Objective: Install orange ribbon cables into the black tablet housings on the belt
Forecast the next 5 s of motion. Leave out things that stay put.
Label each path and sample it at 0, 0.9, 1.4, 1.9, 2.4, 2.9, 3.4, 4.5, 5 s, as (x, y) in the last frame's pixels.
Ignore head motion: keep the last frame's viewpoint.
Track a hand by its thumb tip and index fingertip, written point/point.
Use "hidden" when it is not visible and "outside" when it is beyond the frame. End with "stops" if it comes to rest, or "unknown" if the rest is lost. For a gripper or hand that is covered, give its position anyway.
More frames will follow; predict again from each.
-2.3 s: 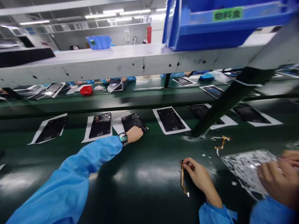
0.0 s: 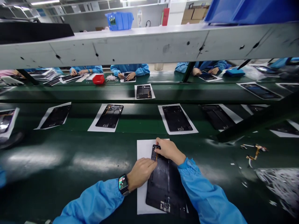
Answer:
small pry tool: hidden hidden hidden (166, 167) (154, 168) (153, 169) (155, 169) (154, 169) (150, 167)
left hand: (155, 167)/(158, 165) (156, 170)/(158, 168) (157, 174)/(158, 169) (153, 177)/(159, 169) (149, 178)/(152, 163) (150, 179)/(151, 164) (150, 177)/(152, 165) (145, 179)/(148, 174) (149, 192)/(148, 168)
right hand: (156, 150)/(157, 146) (157, 149)/(160, 144) (159, 147)/(160, 144) (166, 162)/(167, 165) (158, 170)/(157, 171) (154, 170)/(156, 172) (154, 170)/(154, 172) (155, 169)/(153, 170) (151, 169)/(152, 172)

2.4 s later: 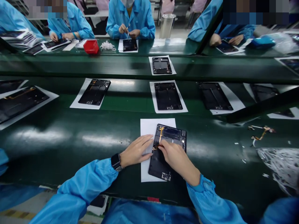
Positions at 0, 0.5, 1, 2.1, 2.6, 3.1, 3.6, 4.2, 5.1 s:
black tablet housing: (168, 153) (169, 152) (169, 152) (168, 152) (169, 151) (169, 152) (167, 151) (163, 152) (147, 110)
white protective sheet: (158, 150) (158, 150) (158, 150) (158, 150) (158, 150) (158, 150) (158, 150) (160, 151) (148, 110)
orange ribbon cable: (161, 135) (162, 136) (162, 136) (160, 136) (162, 135) (162, 136) (158, 136) (150, 140) (138, 104)
small pry tool: (158, 144) (156, 145) (158, 146) (158, 146) (153, 144) (156, 147) (156, 146) (189, 156) hidden
left hand: (152, 153)/(156, 140) (153, 154)/(155, 141) (153, 153)/(155, 142) (149, 154)/(151, 150) (152, 165)/(152, 145) (152, 166)/(153, 145) (152, 164)/(153, 145) (160, 124)/(158, 125) (151, 91)/(152, 90)
right hand: (161, 146)/(160, 148) (158, 146)/(159, 148) (157, 146)/(157, 148) (159, 146)/(157, 146) (154, 145)/(155, 148) (157, 146)/(159, 149) (161, 145)/(160, 146) (194, 157)/(193, 155) unknown

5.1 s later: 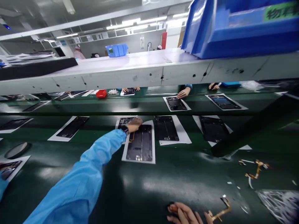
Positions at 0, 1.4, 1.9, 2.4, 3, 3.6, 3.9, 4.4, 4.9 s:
black tablet housing: (140, 143) (126, 129) stops
black tablet housing: (125, 123) hidden (176, 184) (153, 198) (155, 201) stops
white protective sheet: (139, 143) (122, 131) stops
white protective sheet: (122, 124) hidden (176, 170) (156, 200) (156, 204) stops
orange ribbon cable: (133, 136) (122, 124) stops
orange ribbon cable: (221, 212) (220, 207) outside outside (143, 173) (143, 171) (143, 173) (143, 173) (144, 175)

